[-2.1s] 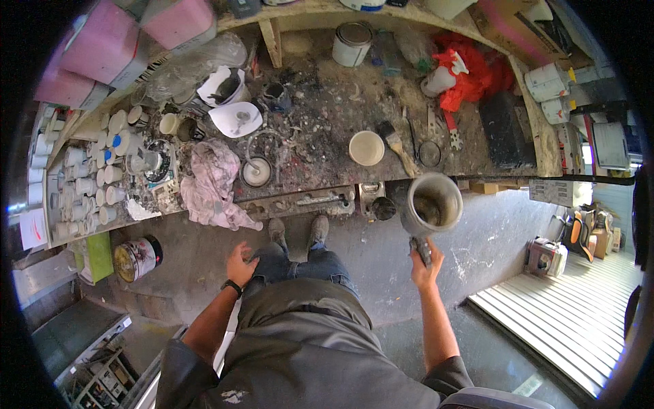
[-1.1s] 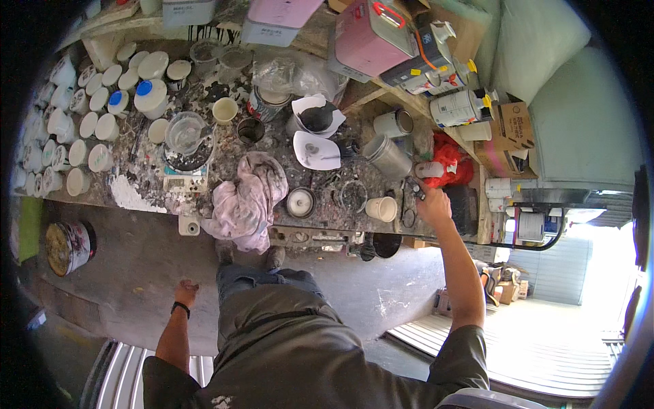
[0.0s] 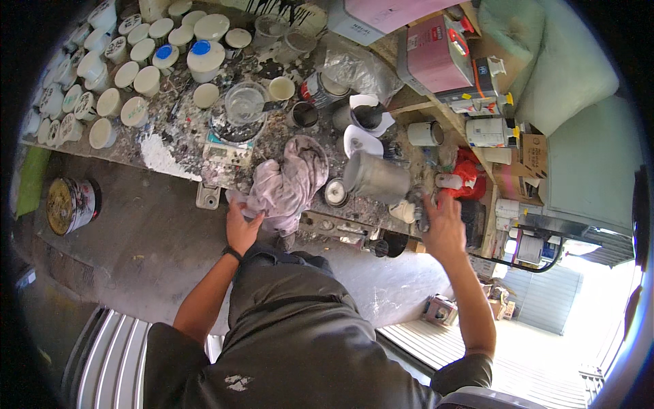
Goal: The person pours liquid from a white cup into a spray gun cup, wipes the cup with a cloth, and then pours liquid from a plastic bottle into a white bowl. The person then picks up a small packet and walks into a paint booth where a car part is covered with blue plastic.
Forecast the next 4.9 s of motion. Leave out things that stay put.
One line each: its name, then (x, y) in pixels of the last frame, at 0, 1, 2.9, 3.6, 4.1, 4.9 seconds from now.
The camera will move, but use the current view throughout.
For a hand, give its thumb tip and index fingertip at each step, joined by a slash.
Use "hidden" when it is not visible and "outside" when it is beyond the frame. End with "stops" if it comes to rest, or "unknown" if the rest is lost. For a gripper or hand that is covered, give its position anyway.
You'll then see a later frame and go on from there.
metal spray gun with cup: (382, 182) (323, 223) (397, 202) stops
pink stained cloth: (286, 186) (311, 171) (298, 186) stops
white paper cone strainer: hidden hidden hidden hidden (348, 65) (336, 59)
left hand: (262, 215)/(242, 200) (301, 193)/(308, 177) (358, 65)/(354, 68) (356, 62)/(350, 64) (349, 50)/(342, 50) (312, 46)/(317, 45)
right hand: (434, 227)/(428, 196) (366, 257)/(364, 243) (328, 275)/(333, 269) (332, 270)/(335, 264) (332, 266)/(335, 260) (328, 270)/(330, 264)

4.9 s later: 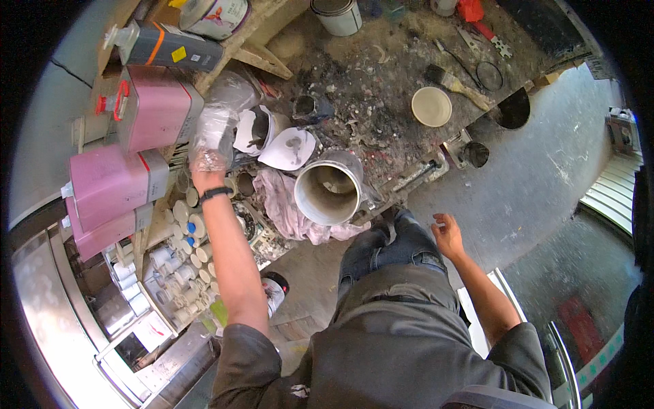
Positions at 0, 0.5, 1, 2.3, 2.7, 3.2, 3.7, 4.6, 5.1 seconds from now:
white paper cone strainer: (215, 128) (256, 204) (321, 201) stops
clear plastic mixing cup: (226, 231) (226, 231) (226, 231) (223, 228) (213, 257) (200, 274) (198, 281) (220, 274) (224, 273)
flat mixing stick with black handle: (233, 212) (233, 212) (233, 212) (233, 212) (236, 217) (220, 233) (200, 205) (192, 166) (223, 144)
clear plastic bag: (221, 118) (231, 93) stops
left hand: (201, 149)/(202, 142) (271, 242)/(270, 229) (317, 271)/(303, 253) (240, 220)/(216, 215) (239, 251)/(204, 238) (231, 275)/(193, 243) (236, 278)/(190, 232) (264, 264)/(200, 218) (272, 265)/(210, 213)
right hand: (434, 226)/(435, 216) (424, 220)/(426, 211) (378, 200)/(385, 182) (283, 254)/(275, 237) (207, 262)/(203, 245) (188, 296)/(185, 284) (170, 300)/(170, 281) (154, 273)/(155, 228) (172, 233)/(200, 186)

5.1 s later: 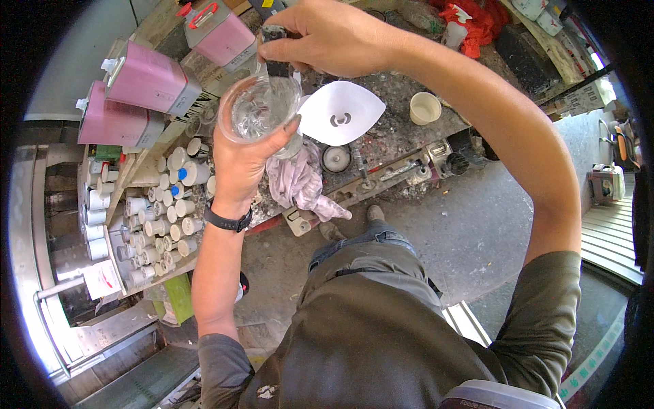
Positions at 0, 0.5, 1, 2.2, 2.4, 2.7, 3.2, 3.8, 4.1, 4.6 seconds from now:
clear plastic mixing cup: (262, 110) (259, 110) (263, 104) (283, 101) (285, 102) (288, 103) stops
flat mixing stick with black handle: (277, 63) (273, 39) (362, 39) (381, 89) (381, 91) (379, 95) (379, 100) stops
left hand: (297, 129)/(261, 84) (294, 128)/(255, 82) (293, 123)/(260, 77) (298, 126)/(281, 75) (297, 126)/(282, 75) (297, 125)/(286, 75) (298, 126)/(295, 77) (295, 124)/(297, 78) (294, 122)/(299, 76) (293, 114)/(297, 75)
right hand: (265, 42)/(288, 41) outside (421, 1)/(418, 10) (413, 69)/(405, 66) (413, 72)/(405, 69) (412, 77)/(404, 72) (410, 84)/(404, 77) (411, 89)/(406, 82) stops

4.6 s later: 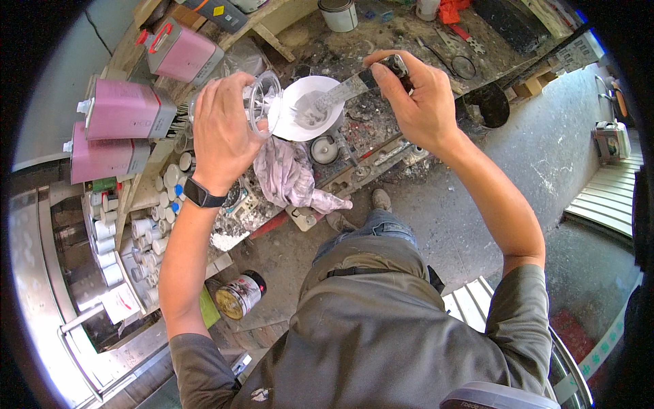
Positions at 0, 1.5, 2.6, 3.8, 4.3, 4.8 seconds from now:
pink stained cloth: (286, 176) (286, 176) (286, 176) (286, 176) (286, 176) (298, 164)
clear plastic mixing cup: (252, 105) (242, 100) (244, 97) (210, 189) stops
flat mixing stick with black handle: (356, 86) (348, 96) (349, 98) (373, 67) (300, 43) (295, 85)
left hand: (258, 118)/(252, 79) (268, 126)/(290, 118) (257, 118)/(290, 113) (234, 183)/(211, 182) (274, 218)/(250, 209) (301, 180)/(302, 170)
right hand: (374, 70)/(370, 63) (369, 90)/(366, 74) (378, 91)/(369, 76) (463, 50)/(450, 44) (311, 16)/(316, 17) (282, 112)/(271, 102)

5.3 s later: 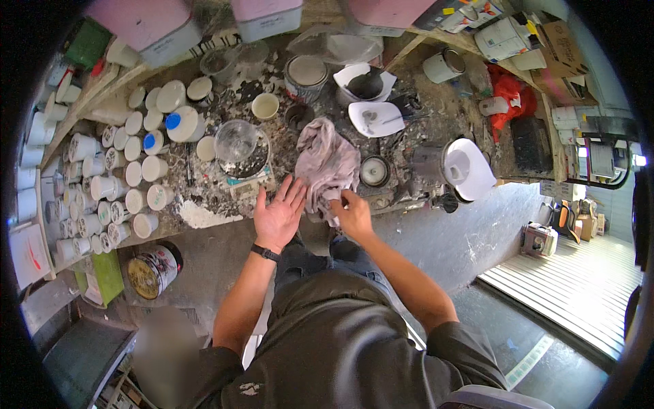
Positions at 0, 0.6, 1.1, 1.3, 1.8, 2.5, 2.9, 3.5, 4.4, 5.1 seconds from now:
metal spray gun with cup: (430, 165) (430, 165) (430, 165) (430, 165) (430, 165) (430, 165) (430, 165) (430, 165) (427, 160) (449, 178)
pink stained cloth: (327, 167) (317, 163) (313, 157) (320, 165) (318, 164) (315, 170) (315, 167) (329, 216) stops
white paper cone strainer: (469, 170) (469, 170) (469, 170) (469, 170) (485, 169) (301, 120) (235, 138) stops
round gray spray gun lid: (374, 171) (374, 171) (374, 171) (374, 171) (374, 171) (374, 171) (374, 171) (370, 173) (320, 168) (476, 172)
left hand: (267, 186)/(295, 177) (261, 179)/(300, 170) (320, 192)/(318, 188) (319, 188)/(310, 189) (328, 184)/(318, 185) (318, 202)/(310, 180) (320, 223)/(318, 201) (365, 191)/(363, 153) (315, 186)/(312, 146) (456, 195)/(475, 140)
right hand: (332, 205)/(339, 201) (317, 164)/(319, 166) (320, 170)/(323, 169) (356, 195)/(364, 180) (472, 199)/(474, 197) (332, 166)/(331, 156) (317, 228)/(316, 206) (391, 203)/(404, 185) (375, 186)/(388, 171) (384, 204)/(398, 186)

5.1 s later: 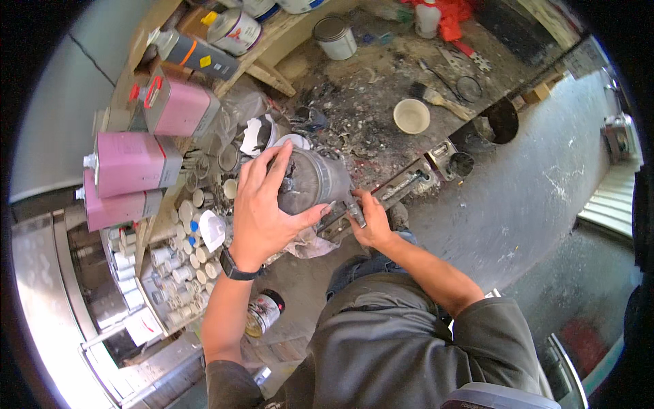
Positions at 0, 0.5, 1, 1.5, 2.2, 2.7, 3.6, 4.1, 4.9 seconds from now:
metal spray gun with cup: (327, 184) (370, 258) (528, 305) (632, 246) hidden hidden hidden hidden hidden
round gray spray gun lid: (297, 182) (342, 245) (516, 277) (633, 227) hidden hidden hidden hidden hidden
left hand: (321, 207)/(290, 143) (355, 265)/(334, 194) (488, 305)/(540, 229) unknown
right hand: (350, 216)/(354, 193) (378, 252)/(392, 232) (463, 274)/(479, 249) (573, 252)/(583, 227) (627, 185)/(627, 177) unknown

